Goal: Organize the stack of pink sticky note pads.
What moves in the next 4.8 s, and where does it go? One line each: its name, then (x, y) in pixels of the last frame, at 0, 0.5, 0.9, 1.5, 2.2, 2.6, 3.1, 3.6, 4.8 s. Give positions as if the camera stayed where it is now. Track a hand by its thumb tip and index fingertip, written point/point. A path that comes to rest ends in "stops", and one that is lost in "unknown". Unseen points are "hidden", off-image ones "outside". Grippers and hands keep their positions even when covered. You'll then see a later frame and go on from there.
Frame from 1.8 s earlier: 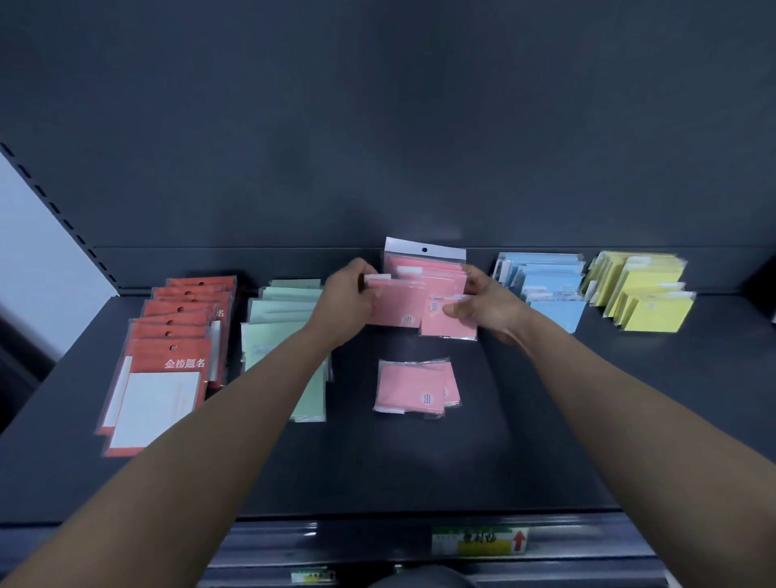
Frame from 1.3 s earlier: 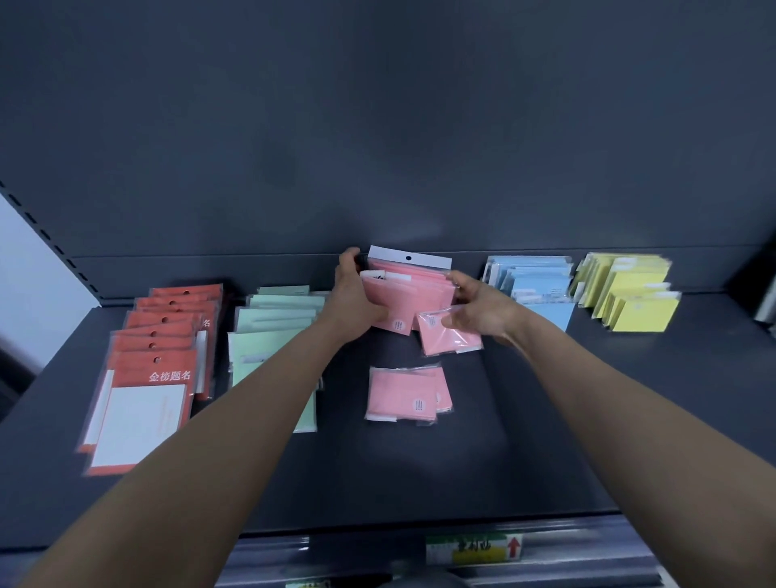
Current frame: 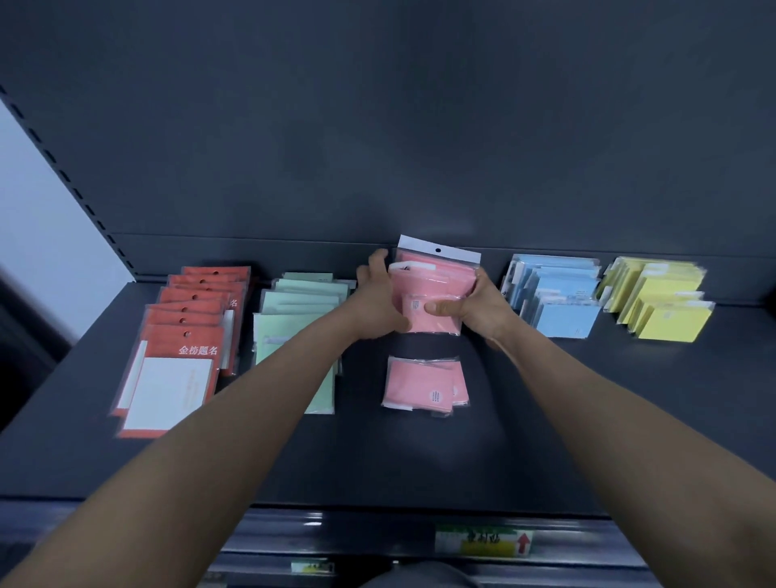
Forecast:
pair of small pink sticky note pads: (424, 384) (426, 381) (416, 321) hidden hidden hidden hidden hidden hidden
left hand: (409, 322)/(386, 252) (416, 408)/(413, 358) (398, 320)/(386, 278) (439, 324)/(403, 273) (454, 322)/(413, 267) (451, 328)/(405, 263) (433, 321)/(392, 267) (438, 310)/(405, 281) (431, 305)/(415, 287)
right hand: (425, 313)/(447, 276) (430, 315)/(447, 274) (437, 294)/(449, 275) (446, 288)/(456, 262) (459, 319)/(460, 263) (459, 328)/(465, 268) (456, 328)/(475, 273) (458, 327)/(469, 297) (460, 319)/(462, 306)

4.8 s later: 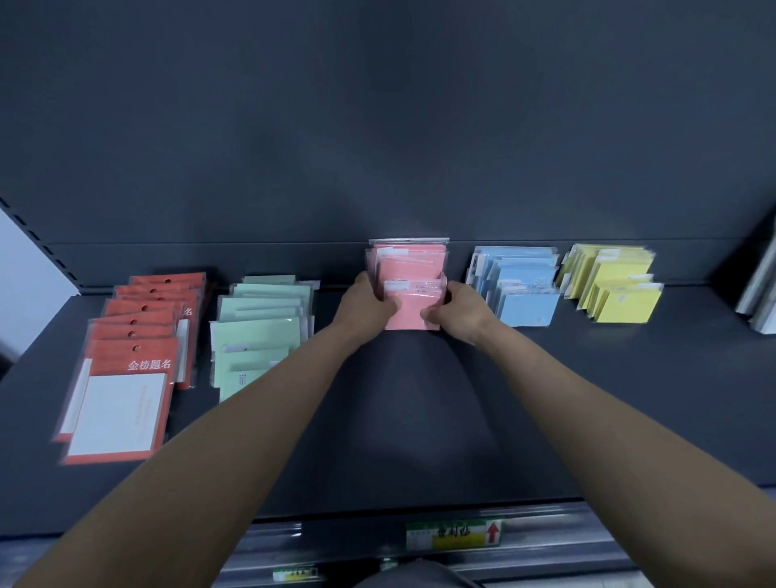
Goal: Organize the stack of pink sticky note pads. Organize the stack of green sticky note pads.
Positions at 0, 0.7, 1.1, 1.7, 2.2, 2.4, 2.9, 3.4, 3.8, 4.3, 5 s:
stack of green sticky note pads: (261, 333) (261, 333) (261, 333) (261, 333) (261, 333) (261, 333) (276, 346) (282, 333) (285, 328) (283, 314) (281, 306)
small bunch of green sticky note pads: hidden hidden hidden hidden hidden hidden (266, 391) (274, 371) (276, 364) (281, 353) (285, 338)
left hand: (396, 302)/(379, 285) (405, 315)/(358, 261) (406, 300)/(380, 264) (416, 311)/(359, 264) (406, 307)/(353, 251) (361, 279)/(332, 230) (253, 390)/(245, 292) (261, 363)/(246, 263) (265, 360)/(246, 264) (281, 349)/(209, 244) (280, 335)/(213, 244)
right hand: (426, 314)/(427, 301) (416, 322)/(434, 269) (415, 304)/(428, 267) (423, 325)/(449, 271) (417, 302)/(433, 247) (402, 255)/(397, 216) (278, 294)/(310, 281) (272, 286)/(287, 290) (276, 285)/(291, 284) (290, 288)/(289, 269) (286, 307)/(306, 255)

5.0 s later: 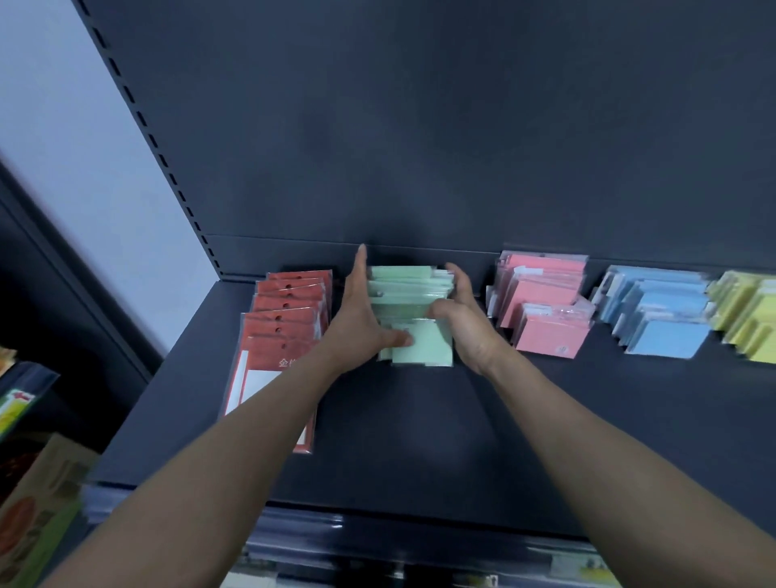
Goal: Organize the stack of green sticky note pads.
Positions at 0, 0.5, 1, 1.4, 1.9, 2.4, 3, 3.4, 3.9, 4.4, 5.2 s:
stack of green sticky note pads: (411, 310) (410, 306) (408, 297) (409, 299) (409, 297) (410, 297) (413, 292) (412, 290) (408, 296) (408, 298) (405, 292)
small bunch of green sticky note pads: (421, 343) (409, 368) stops
single green sticky note pad: hidden hidden hidden hidden hidden hidden (337, 237) (391, 298) hidden hidden hidden
left hand: (415, 339)/(358, 246) (397, 361)/(360, 256) (399, 339)/(365, 252) (354, 277)/(368, 264) (368, 281)/(373, 259) (363, 279)/(377, 273) (307, 235)/(310, 228) (361, 283)/(364, 279) (363, 267)/(378, 270) (361, 254)/(369, 255) (396, 306)/(353, 242)
right hand: (424, 313)/(437, 262) (413, 322)/(423, 282) (406, 315)/(417, 285) (409, 316)/(416, 284) (411, 314)/(417, 281) (413, 314)/(416, 281) (416, 300)/(416, 275) (439, 324)/(415, 281) (417, 320)/(420, 277) stops

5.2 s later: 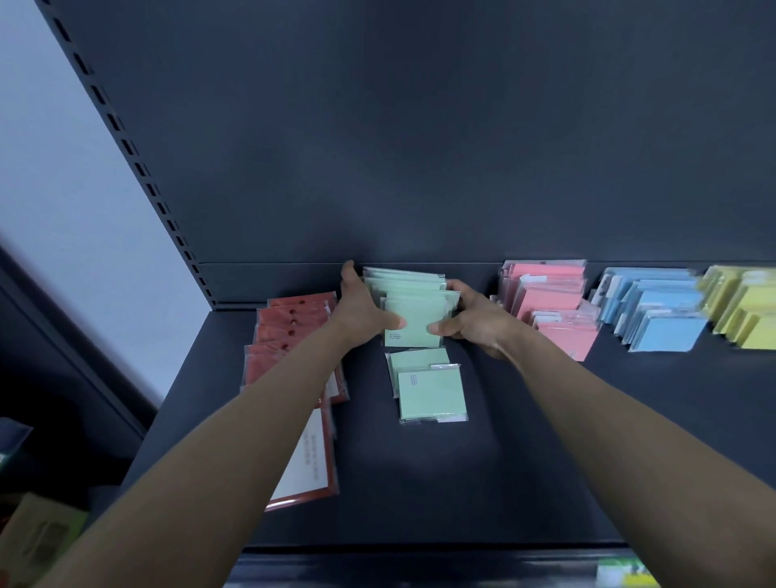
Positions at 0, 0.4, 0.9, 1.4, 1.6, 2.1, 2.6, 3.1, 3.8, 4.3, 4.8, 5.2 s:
stack of green sticky note pads: (412, 308) (414, 309) (414, 314) (418, 316) (420, 315) (417, 311) (419, 302) (419, 304) (418, 312) (425, 301) (427, 310) (431, 305)
small bunch of green sticky note pads: (429, 389) (429, 389) (429, 389) (429, 389) (429, 389) (429, 389) (429, 389) (432, 390) (415, 334) hidden hidden hidden
single green sticky note pad: hidden hidden hidden hidden hidden (391, 273) (403, 311) hidden hidden hidden hidden hidden
left hand: (406, 323)/(355, 261) (403, 314)/(372, 272) (403, 332)/(375, 289) (394, 304)/(379, 284) (373, 309)/(384, 298) (365, 279)/(371, 284) (378, 302)/(378, 303) (425, 401)/(407, 354) (406, 348)/(364, 275) (424, 335)/(384, 275) (445, 345)/(390, 282) (436, 339)/(393, 284)
right hand: (431, 335)/(425, 295) (426, 331)/(431, 288) (429, 341)/(428, 300) (437, 342)/(430, 300) (439, 343)/(430, 298) (422, 327)/(427, 294) (455, 330)/(426, 292) (425, 320)/(428, 288) (429, 339)/(428, 297) (443, 332)/(437, 285) (436, 340)/(436, 292) (441, 330)/(448, 286)

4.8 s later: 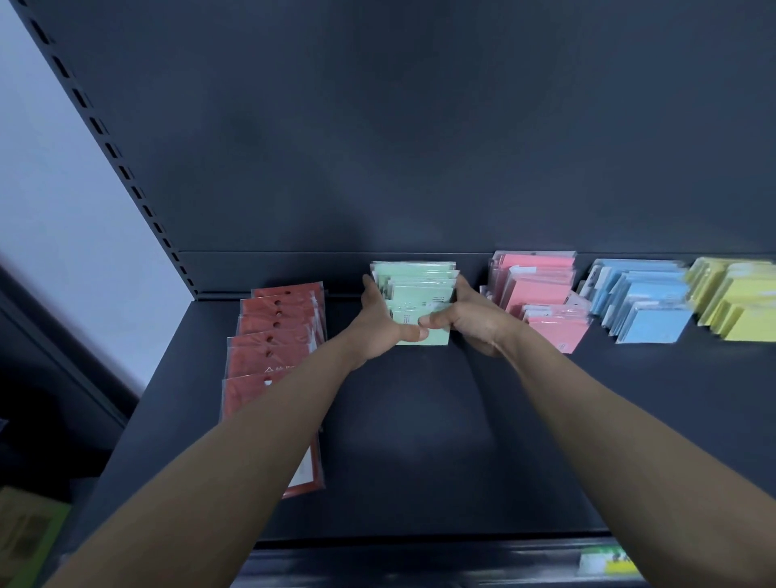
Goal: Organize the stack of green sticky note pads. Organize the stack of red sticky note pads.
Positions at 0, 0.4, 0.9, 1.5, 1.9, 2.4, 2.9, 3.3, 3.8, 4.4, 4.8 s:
stack of red sticky note pads: (273, 364) (273, 364) (273, 364) (273, 364) (273, 364) (251, 400) (255, 362) (254, 347) (256, 335) (277, 307) (289, 296)
left hand: (434, 336)/(378, 272) (424, 330)/(381, 274) (426, 339)/(367, 268) (412, 332)/(370, 273) (381, 309)/(350, 245) (254, 448)/(247, 331) (269, 393)/(250, 338) (266, 376)/(270, 359) (273, 374)/(270, 329) (292, 330)/(275, 276) (298, 318)/(284, 274)
right hand: (424, 331)/(425, 282) (429, 321)/(438, 276) (427, 331)/(448, 289) (450, 323)/(462, 310) (415, 296)/(417, 283) (282, 345)/(304, 317) (275, 322)/(288, 317) (270, 311)/(284, 310) (260, 307)/(271, 306) (296, 334)/(325, 268) (309, 333)/(320, 277)

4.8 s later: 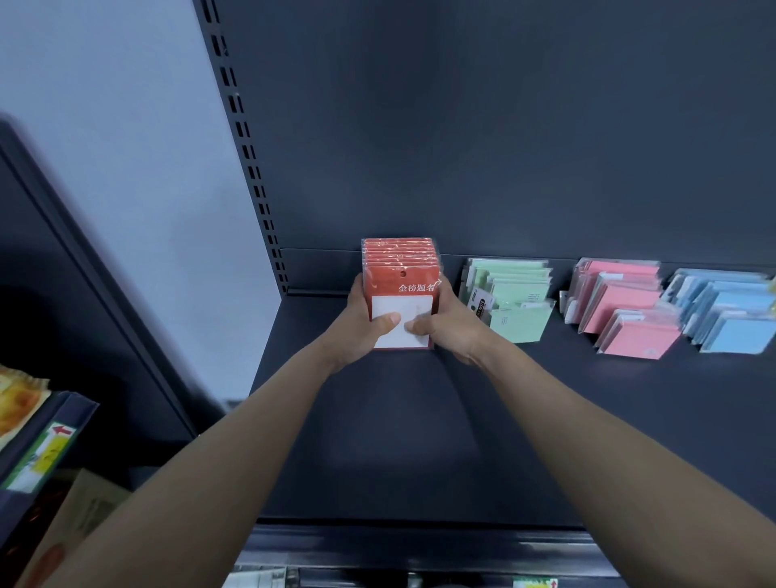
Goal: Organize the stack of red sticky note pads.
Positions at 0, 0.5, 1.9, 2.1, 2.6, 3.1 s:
left hand: (399, 314)/(381, 272) (392, 304)/(381, 268) (492, 326)/(472, 294) (495, 328)/(473, 298) (557, 302)/(543, 272) (621, 338)/(600, 322)
right hand: (408, 329)/(415, 276) (403, 315)/(419, 273) (521, 334)/(528, 305) (523, 334)/(531, 307) (613, 305)/(603, 291) (670, 331)/(663, 322)

